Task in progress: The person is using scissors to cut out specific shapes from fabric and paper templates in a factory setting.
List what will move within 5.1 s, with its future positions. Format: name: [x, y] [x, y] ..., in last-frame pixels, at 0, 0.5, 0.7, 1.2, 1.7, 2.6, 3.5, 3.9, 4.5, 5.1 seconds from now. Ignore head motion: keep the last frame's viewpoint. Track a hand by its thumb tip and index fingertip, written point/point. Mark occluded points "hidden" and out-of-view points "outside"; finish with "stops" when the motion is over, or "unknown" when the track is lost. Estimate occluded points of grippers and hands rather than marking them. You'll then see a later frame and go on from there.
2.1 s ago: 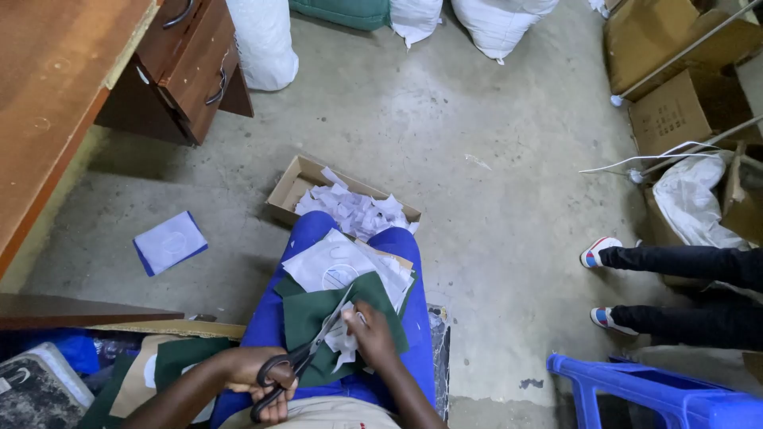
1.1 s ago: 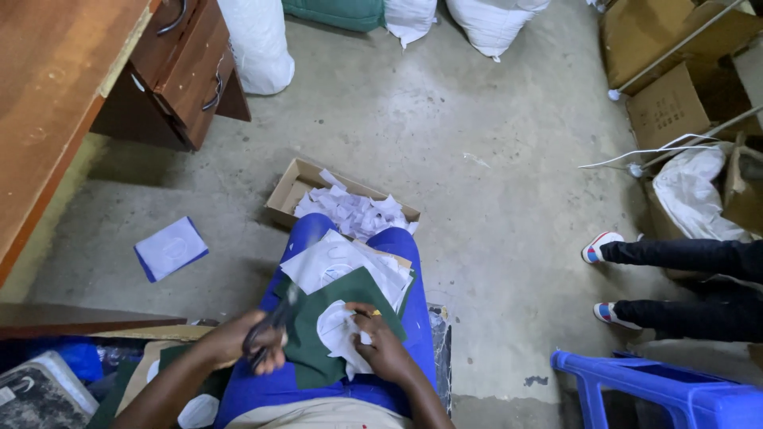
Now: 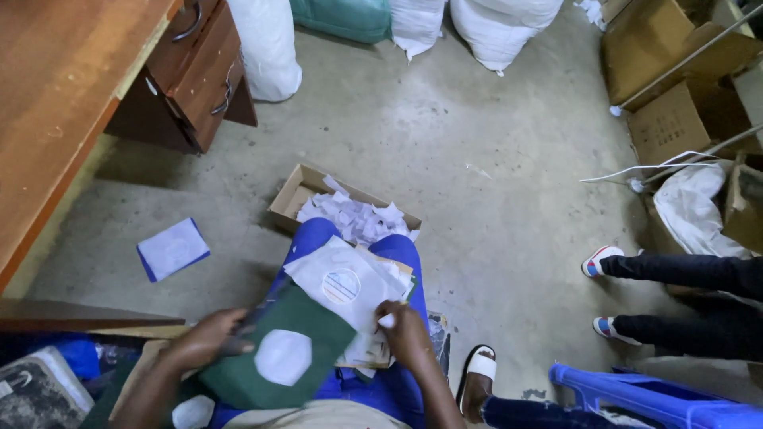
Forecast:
black-handled scissors: [242, 328] [142, 324] [207, 299] [271, 310] [297, 293] [295, 284] [320, 339] [331, 340] [333, 335] [331, 326]
green fabric piece with white backing: [283, 355] [117, 402] stops
green fabric piece with white backing: [341, 284] [341, 284] [320, 288] [328, 294] [319, 306] [338, 298] [365, 281] [365, 282] [354, 293] [353, 300]
bunch of white paper trimmings: [386, 324] [392, 333] [394, 336] [399, 344] [343, 359] [351, 344] [359, 324] [364, 323] [361, 337] [362, 348]
left hand: [256, 349]/[265, 321] [135, 354]/[131, 357] [211, 326]/[209, 308] [274, 343]/[277, 335] [309, 317]/[305, 316] [307, 302]/[305, 309] [318, 372]/[315, 387] [329, 374]/[329, 383] [338, 364]/[340, 374] [341, 343]/[346, 355]
right hand: [384, 328]/[376, 317] [352, 331]/[356, 320] [328, 323]/[353, 316] [369, 308]/[372, 295] [327, 324]/[328, 314] [346, 308]/[358, 298] [364, 278]/[378, 266] [365, 280]/[368, 278] [352, 290]/[365, 264] [345, 304]/[354, 273]

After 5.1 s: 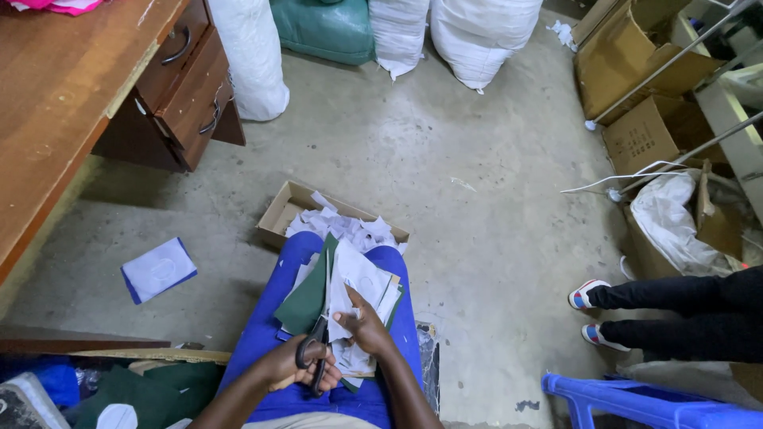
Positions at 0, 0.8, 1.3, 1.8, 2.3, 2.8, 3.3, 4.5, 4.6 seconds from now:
black-handled scissors: [321, 335] [282, 350] [272, 345] [276, 359] [274, 350] [268, 352] [248, 369] [316, 352] [317, 350]
green fabric piece with white backing: [337, 293] [325, 295] [326, 298] [320, 303] [307, 318] [303, 329] [305, 331] [335, 325] [335, 326]
bunch of white paper trimmings: [352, 355] [346, 335] [350, 325] [348, 330] [316, 338] [331, 344] [332, 350] [363, 345] [363, 346]
left hand: [331, 351]/[335, 364] [280, 380]/[273, 395] [270, 374]/[263, 394] [268, 388]/[264, 406] [278, 378]/[276, 398] [264, 385]/[251, 403] [238, 398]/[224, 408] [312, 380]/[316, 399] [315, 371]/[320, 392]
right hand: [333, 312]/[341, 282] [338, 278]/[355, 302] [326, 267]/[349, 293] [324, 283]/[354, 290] [297, 302]/[328, 312] [330, 307]/[325, 310] [331, 277]/[314, 286] [348, 298]/[350, 303] [355, 298]/[362, 285]

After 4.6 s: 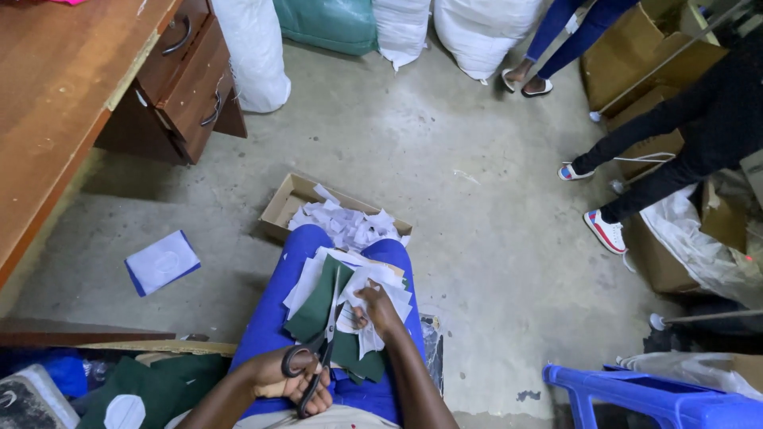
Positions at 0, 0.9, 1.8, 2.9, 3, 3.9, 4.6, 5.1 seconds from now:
black-handled scissors: [324, 343] [303, 350] [317, 346] [318, 349] [319, 349] [286, 363] [304, 366] [328, 346]
green fabric piece with white backing: [341, 319] [338, 327] [343, 320] [341, 328] [342, 327] [343, 338] [357, 329] [354, 315]
bunch of white paper trimmings: [370, 338] [374, 352] [376, 328] [376, 340] [378, 342] [378, 368] [389, 342] [391, 334]
left hand: [322, 363]/[328, 384] [295, 386]/[284, 401] [306, 383]/[313, 398] [318, 376]/[315, 396] [319, 373]/[317, 395] [281, 389]/[265, 396] [282, 412]/[280, 419] [320, 377]/[329, 392]
right hand: [361, 291]/[368, 278] [370, 316]/[377, 303] [352, 283]/[365, 299] [349, 290]/[365, 308] [351, 291]/[368, 309] [363, 323]/[368, 327] [370, 301]/[377, 311] [372, 295]/[379, 294]

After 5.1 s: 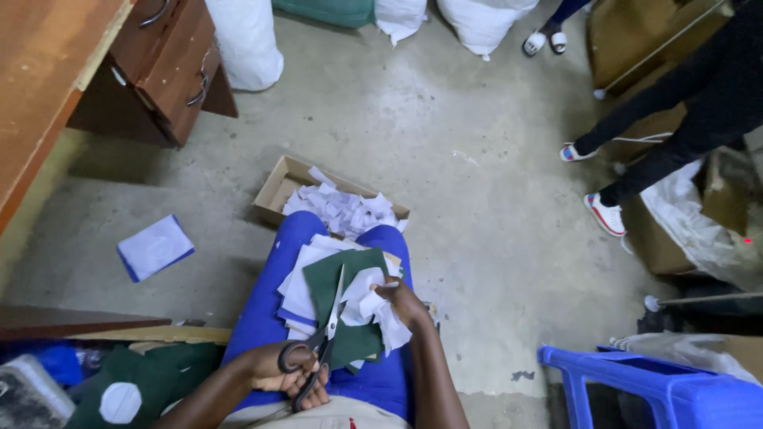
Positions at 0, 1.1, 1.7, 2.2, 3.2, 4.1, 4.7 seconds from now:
black-handled scissors: [324, 337] [316, 340] [305, 343] [308, 339] [284, 308] [107, 353] [291, 257]
green fabric piece with white backing: [352, 305] [359, 308] [349, 326] [349, 327] [351, 328] [108, 423] [108, 423]
blue zippered fabric piece with white backing: [300, 286] [300, 286] [300, 286] [300, 286] [300, 286] [300, 286] [296, 304]
bunch of white paper trimmings: [389, 324] [389, 338] [368, 356] [369, 358] [369, 355] [377, 318] [340, 332]
left hand: [317, 369]/[326, 384] [309, 370]/[303, 386] [290, 371]/[285, 389] [293, 367]/[287, 383] [289, 297]/[295, 318] [123, 355]/[113, 362] [289, 286]/[286, 280]
right hand: [370, 285]/[377, 284] [369, 297]/[368, 303] [376, 353]/[361, 347] [370, 345]/[363, 347] [368, 328]/[352, 322] [380, 295]/[392, 282] [315, 315]/[330, 300]

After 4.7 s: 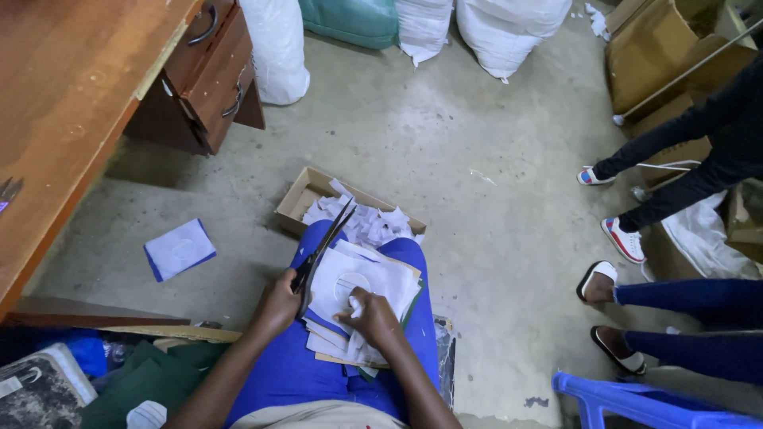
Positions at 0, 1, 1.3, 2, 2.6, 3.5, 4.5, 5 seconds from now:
black-handled scissors: [314, 262] [340, 292] [311, 277] [298, 372] [317, 346] [327, 324] [273, 355] [271, 336]
blue zippered fabric piece with white backing: [349, 290] [369, 303] [372, 296] [364, 290] [369, 291] [378, 295] [348, 304] [346, 316]
bunch of white paper trimmings: [359, 337] [369, 348] [359, 334] [357, 334] [358, 337] [362, 348] [371, 326] [360, 329]
left hand: [311, 290]/[307, 284] [355, 304]/[354, 298] [324, 293]/[316, 309] [285, 411]/[266, 412] [318, 374]/[316, 390] [335, 346]/[336, 359] [266, 382]/[245, 391] [264, 369]/[257, 383]
right hand: [335, 319]/[350, 306] [360, 292]/[361, 303] [364, 284]/[357, 286] [356, 281]/[374, 283] [349, 289]/[373, 311] [340, 302]/[369, 312] [362, 277]/[365, 273] [351, 258]/[361, 288]

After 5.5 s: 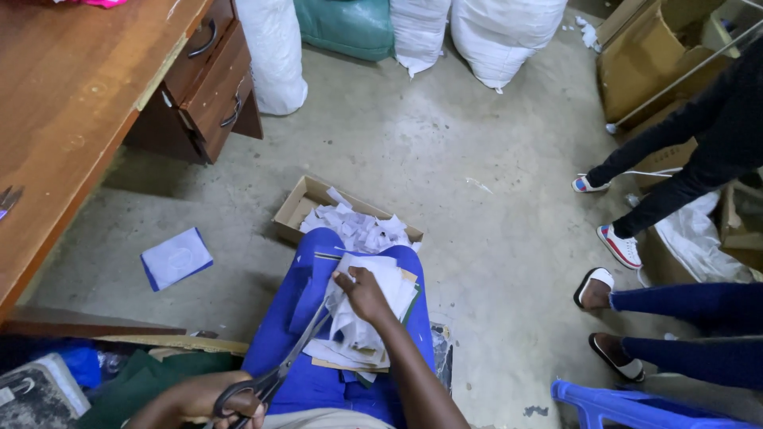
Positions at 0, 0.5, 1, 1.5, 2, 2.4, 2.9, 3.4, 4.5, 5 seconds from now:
black-handled scissors: [277, 377] [309, 342] [311, 334] [287, 344] [266, 359] [277, 378] [276, 369] [270, 363] [265, 355] [275, 374]
blue zippered fabric piece with white backing: [330, 304] [333, 307] [330, 306] [326, 315] [324, 320] [321, 326] [312, 331] [311, 330] [308, 340] [303, 343]
bunch of white paper trimmings: [358, 330] [353, 335] [353, 341] [354, 357] [348, 345] [351, 343] [347, 355] [342, 359] [351, 366] [354, 356]
left hand: [265, 412]/[259, 425] [308, 371]/[313, 385] [313, 364]/[318, 378] [280, 377]/[270, 390] [256, 377]/[250, 392] [266, 417]/[263, 427] [270, 403]/[266, 420] [261, 389]/[256, 408] [242, 378]/[235, 389] [264, 410]/[262, 422]
right hand: [333, 269]/[353, 286] [343, 284]/[338, 282] [337, 292]/[351, 289] [347, 311]/[353, 298] [335, 290]/[339, 306] [337, 292]/[352, 287] [328, 301]/[342, 295] [320, 304]/[326, 318] [347, 300]/[332, 306] [324, 317]/[335, 305]

